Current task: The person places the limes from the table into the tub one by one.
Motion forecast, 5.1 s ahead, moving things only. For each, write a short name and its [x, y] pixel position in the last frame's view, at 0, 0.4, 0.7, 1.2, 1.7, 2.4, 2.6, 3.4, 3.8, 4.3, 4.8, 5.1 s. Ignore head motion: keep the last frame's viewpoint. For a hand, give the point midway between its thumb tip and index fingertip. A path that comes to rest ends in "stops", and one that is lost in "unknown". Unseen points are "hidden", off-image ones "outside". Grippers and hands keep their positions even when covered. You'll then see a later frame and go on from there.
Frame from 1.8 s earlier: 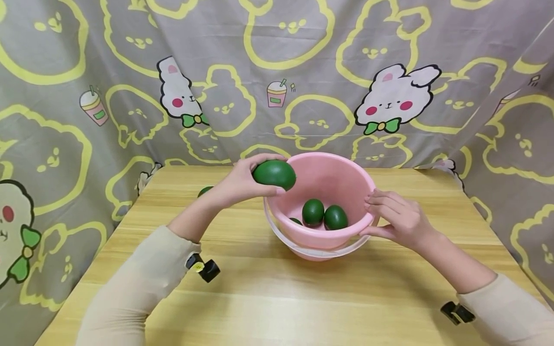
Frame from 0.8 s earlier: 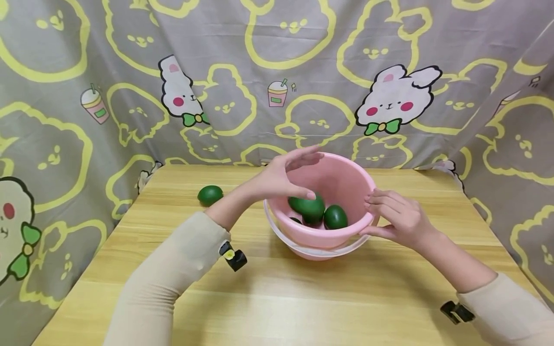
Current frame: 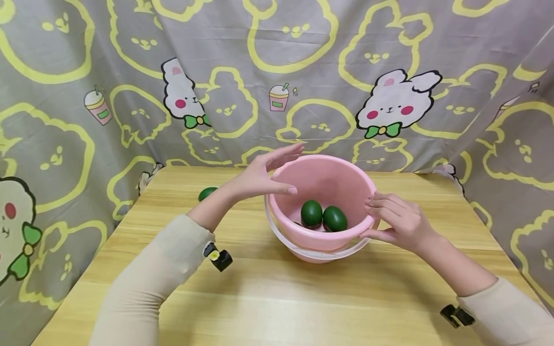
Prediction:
left hand: [300, 166] [282, 164] [266, 160] [248, 156] [237, 153] [229, 154] [226, 156] [220, 170] [219, 178] [217, 183] [217, 188] [219, 190]

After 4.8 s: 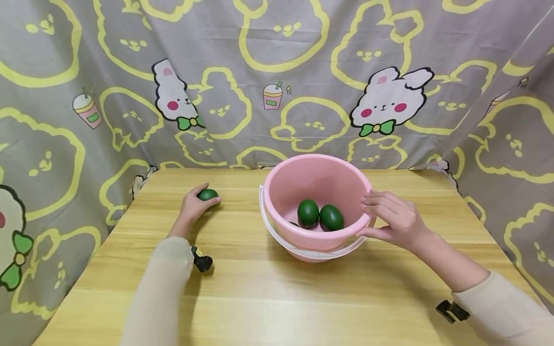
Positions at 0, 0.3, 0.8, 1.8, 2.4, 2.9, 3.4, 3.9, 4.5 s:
green lime: [208, 197] [208, 197] [212, 198] [224, 199] [230, 201] [227, 198] [230, 198] [237, 189] [251, 184]
left hand: [212, 190] [214, 192] [218, 195] [231, 199] [238, 202] [236, 200] [240, 199] [248, 189] [262, 185]

